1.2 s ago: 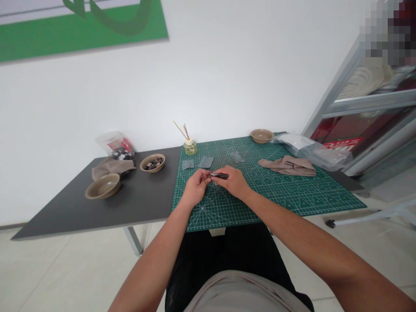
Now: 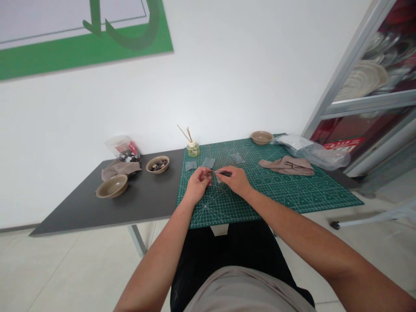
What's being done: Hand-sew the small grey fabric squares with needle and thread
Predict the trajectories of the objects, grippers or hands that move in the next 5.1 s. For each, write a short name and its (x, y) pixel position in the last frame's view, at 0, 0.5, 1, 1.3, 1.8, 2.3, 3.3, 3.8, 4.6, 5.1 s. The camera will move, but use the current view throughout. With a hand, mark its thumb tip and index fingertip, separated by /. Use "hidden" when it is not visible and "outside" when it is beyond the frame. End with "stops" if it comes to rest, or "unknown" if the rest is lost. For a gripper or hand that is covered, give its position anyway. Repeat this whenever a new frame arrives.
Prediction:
small grey square sheet: (217, 176) (217, 179) (218, 181) (218, 180) (218, 181) (219, 182) (216, 186) (221, 186) (215, 186) (214, 186)
left hand: (212, 178)/(211, 173) (214, 179)/(211, 174) (216, 180)/(211, 177) (215, 180)/(211, 177) (215, 180)/(211, 178) (216, 180)/(212, 178) (213, 179)/(212, 176) (217, 187)/(218, 185) (216, 188)/(216, 180) (216, 188)/(216, 181)
right hand: (217, 175)/(215, 174) (216, 175)/(213, 174) (215, 177)/(215, 175) (215, 177)/(213, 175) (215, 178)/(215, 176) (215, 177)/(216, 176) (212, 180)/(212, 175) (218, 178)/(219, 174) (216, 185)/(216, 183) (217, 185)/(219, 185)

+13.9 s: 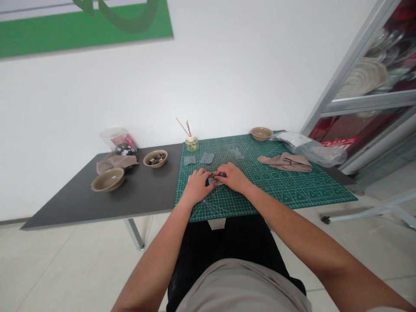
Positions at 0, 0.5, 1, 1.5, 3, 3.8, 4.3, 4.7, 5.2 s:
small grey square sheet: (213, 181) (214, 181) (213, 181) (215, 181) (220, 161) (218, 168) (217, 164) (216, 167) (218, 167)
left hand: (216, 184)/(214, 175) (215, 184)/(214, 175) (216, 184)/(214, 176) (215, 181)/(214, 176) (208, 177)/(205, 175) stops
right hand: (215, 178)/(218, 179) (216, 177)/(218, 178) (217, 178)/(219, 179) (215, 178)/(215, 175) (224, 168)/(225, 156) (223, 170)/(229, 174) (222, 166)/(223, 168) (221, 169)/(221, 167) (220, 171)/(219, 171)

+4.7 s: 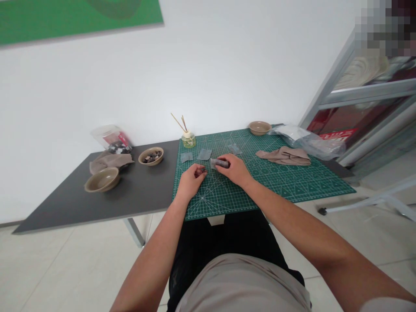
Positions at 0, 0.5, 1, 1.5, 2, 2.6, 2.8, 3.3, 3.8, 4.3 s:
small grey square sheet: (214, 163) (216, 163) (207, 170) (209, 169) (210, 173) (212, 169) (210, 169) stops
right hand: (219, 165)/(218, 164) (218, 167)/(217, 167) (215, 174)/(202, 170) (214, 172)/(207, 169) (211, 174)/(211, 172) (215, 169)/(210, 167) (213, 173)/(207, 168) (214, 173)/(206, 166) stops

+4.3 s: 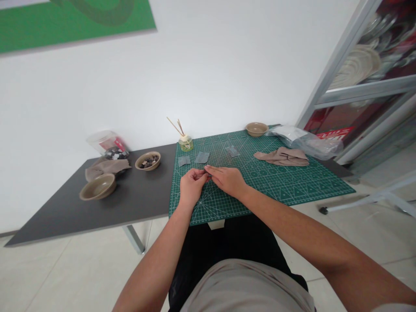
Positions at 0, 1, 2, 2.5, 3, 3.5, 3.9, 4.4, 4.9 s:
right hand: (212, 176)/(204, 168) (212, 176)/(204, 168) (213, 175)/(206, 165) (215, 170)/(210, 162) (212, 175)/(205, 170) (214, 176)/(205, 167) (213, 178)/(202, 170) stops

